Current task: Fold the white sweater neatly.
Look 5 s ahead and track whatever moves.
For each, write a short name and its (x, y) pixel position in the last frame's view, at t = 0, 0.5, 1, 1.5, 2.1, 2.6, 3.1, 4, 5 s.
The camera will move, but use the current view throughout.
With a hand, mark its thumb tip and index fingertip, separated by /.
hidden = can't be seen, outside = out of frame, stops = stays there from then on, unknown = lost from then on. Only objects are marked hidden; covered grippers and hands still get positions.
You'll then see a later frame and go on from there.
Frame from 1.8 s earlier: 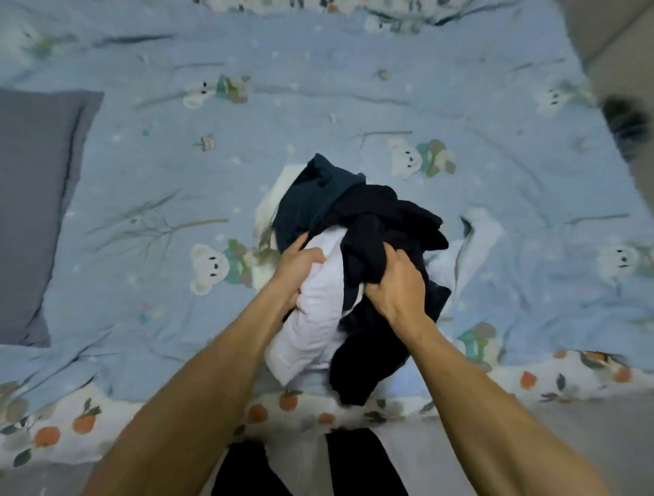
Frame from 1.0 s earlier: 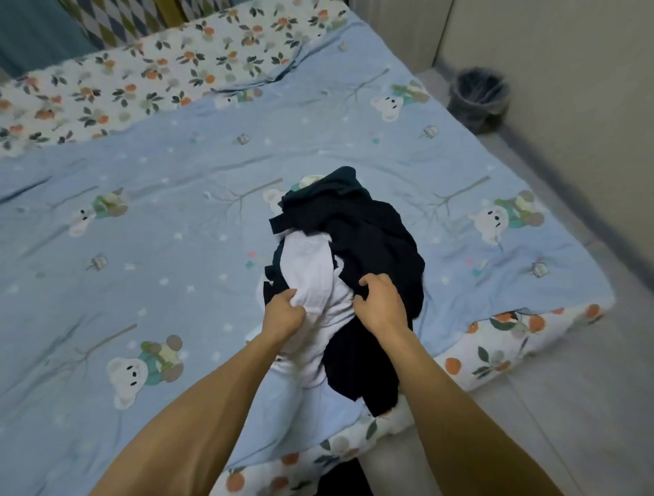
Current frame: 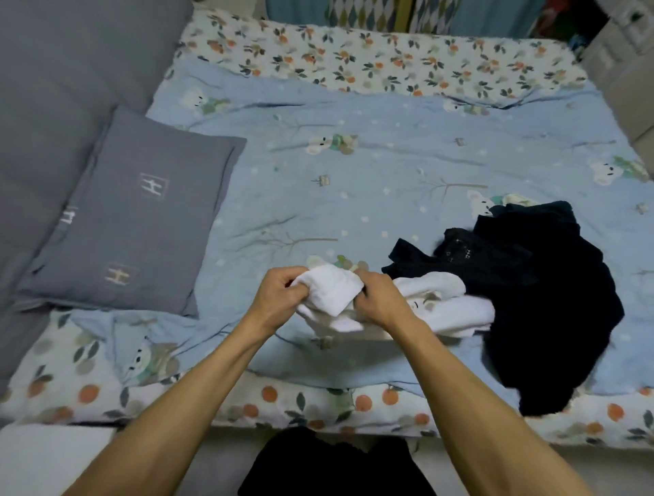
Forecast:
white sweater: (393, 305) (304, 298) (329, 306) (371, 311) (350, 285) (288, 255) (284, 308) outside outside
left hand: (304, 290)/(311, 294) (230, 293)/(223, 285) (262, 282)/(259, 281) (356, 281)/(367, 280) (306, 221)/(299, 219) (247, 148)/(223, 154) (218, 257)/(237, 253) outside outside
right hand: (358, 289)/(355, 293) (295, 305)/(308, 296) (358, 285)/(356, 284) (389, 292)/(397, 271) (410, 226)/(424, 232) (349, 156)/(360, 130) (353, 288)/(363, 307) (587, 428)/(575, 443) outside

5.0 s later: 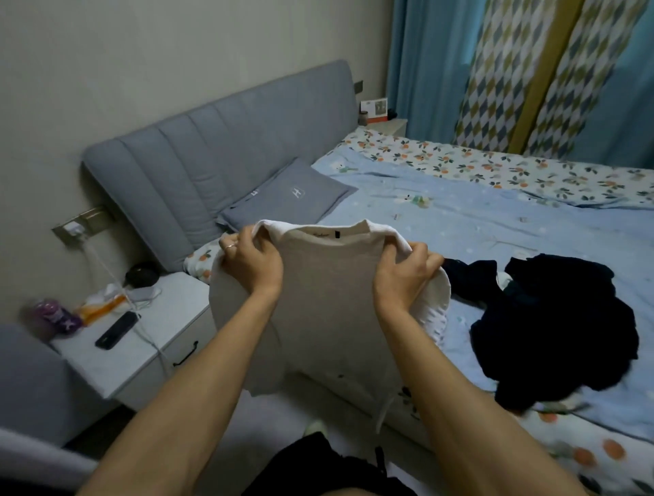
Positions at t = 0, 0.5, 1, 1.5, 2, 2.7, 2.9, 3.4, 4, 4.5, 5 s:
white sweater: (327, 307) (323, 281) (322, 240) (339, 239) (355, 255) (369, 249) (369, 246) (366, 244) (383, 238) (385, 246) (360, 261)
left hand: (258, 238)/(260, 240) (281, 215)/(282, 217) (316, 187)/(316, 192) (339, 194)/(344, 190) (368, 244)/(371, 246) (413, 265)/(420, 264) (417, 248)/(416, 246) (401, 236)/(407, 233) (445, 239)/(449, 238) (453, 249)/(456, 245) (386, 275)/(390, 278)
right hand: (390, 244)/(398, 253) (372, 228)/(379, 238) (371, 197)/(374, 203) (388, 210)/(394, 210) (412, 274)/(422, 277) (421, 272)/(425, 271) (420, 261)/(425, 270) (417, 250)/(425, 249) (460, 267)/(460, 268) (485, 265)/(494, 266) (398, 303)/(396, 306)

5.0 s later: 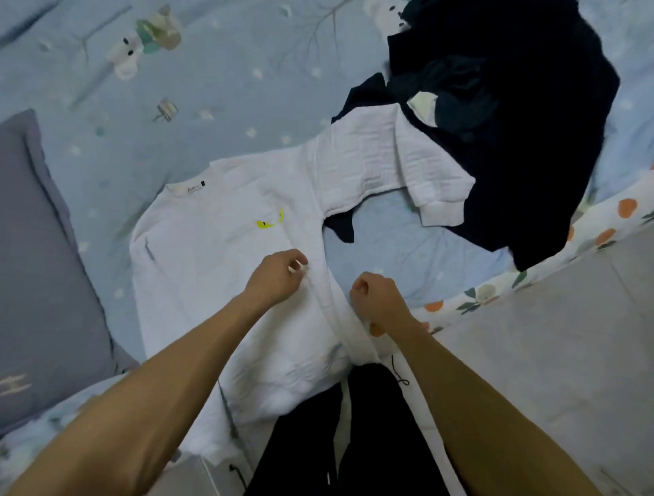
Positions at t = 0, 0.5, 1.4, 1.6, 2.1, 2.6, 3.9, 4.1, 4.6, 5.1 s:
white sweater: (245, 297) (257, 304) (264, 302) (264, 302) (283, 281) (306, 289) (244, 305) (259, 290) (276, 271) (279, 267)
left hand: (299, 269)/(307, 264) (324, 280)/(328, 274) (349, 307)/(354, 302) (339, 296)/(346, 292) (385, 232)/(391, 227) (428, 205)/(424, 206) (234, 286)/(239, 282) (248, 240)/(245, 231) (273, 162)/(271, 175) (327, 205)/(307, 181)
right hand: (357, 291)/(357, 295) (355, 331)/(360, 320) (426, 317)/(422, 314) (425, 281)/(422, 282) (447, 217)/(452, 211) (449, 224)/(453, 226) (309, 268)/(310, 250) (307, 240)/(314, 215) (342, 208)/(350, 212) (350, 203)/(366, 208)

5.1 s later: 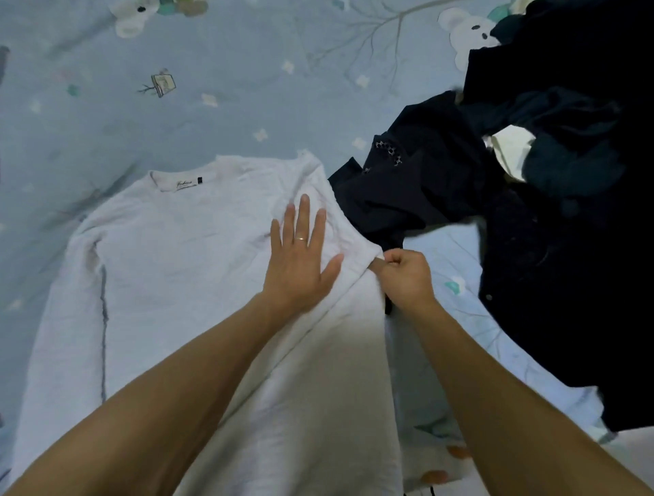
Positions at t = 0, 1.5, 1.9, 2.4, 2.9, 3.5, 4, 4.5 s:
white sweater: (245, 327) (249, 418) (203, 390) outside outside (200, 459) (182, 395) (197, 337)
left hand: (337, 253)/(318, 212) outside outside outside outside outside (58, 436)/(68, 399) (78, 329)/(74, 317)
right hand: (370, 258)/(393, 272) outside outside outside outside outside (172, 386)/(186, 389) (114, 268)/(125, 255)

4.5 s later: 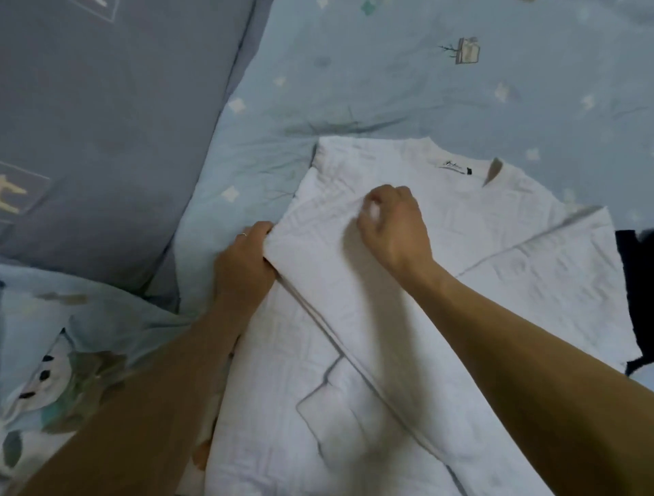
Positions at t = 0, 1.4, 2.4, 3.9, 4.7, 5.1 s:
white sweater: (419, 327) (431, 324) (441, 369) (464, 301) (428, 261) (455, 253)
left hand: (271, 248)/(269, 233) (336, 303)/(340, 267) outside (332, 216)/(331, 215) (354, 155)/(351, 149) (507, 220)/(473, 189)
right hand: (362, 214)/(368, 205) (355, 310)/(357, 272) outside/(359, 463) (542, 257)/(546, 274) (492, 172)/(494, 189) (548, 284)/(552, 221)

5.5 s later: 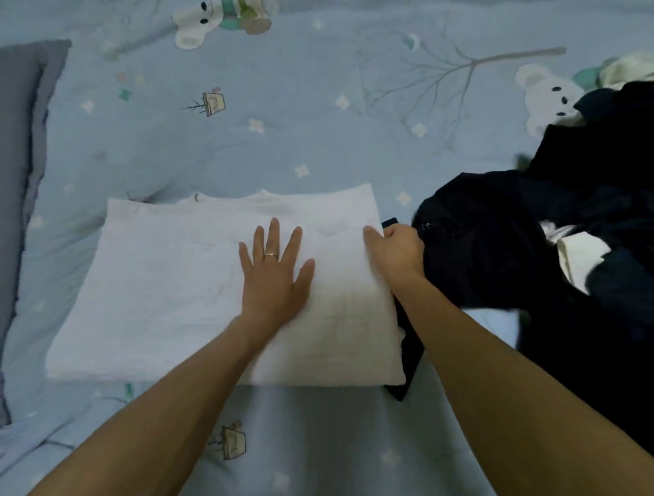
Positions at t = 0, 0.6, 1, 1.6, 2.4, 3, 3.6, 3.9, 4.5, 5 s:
white sweater: (235, 291) (246, 289) (242, 291) outside (131, 462) (172, 447) (146, 463) (105, 417) (98, 403) (126, 389)
left hand: (308, 259)/(295, 230) (215, 343)/(210, 312) (172, 384)/(183, 339) outside (119, 473)/(149, 434) (296, 409)/(345, 388) (189, 420)/(208, 405) (42, 417)/(60, 396) (7, 407)/(4, 383) (18, 416)/(24, 411)
right hand: (372, 229)/(387, 245) (292, 355)/(283, 327) (305, 389)/(302, 338) outside (276, 494)/(307, 452) (318, 455)/(334, 463) outside (29, 485)/(55, 482) (50, 430)/(60, 430) (80, 394)/(93, 349)

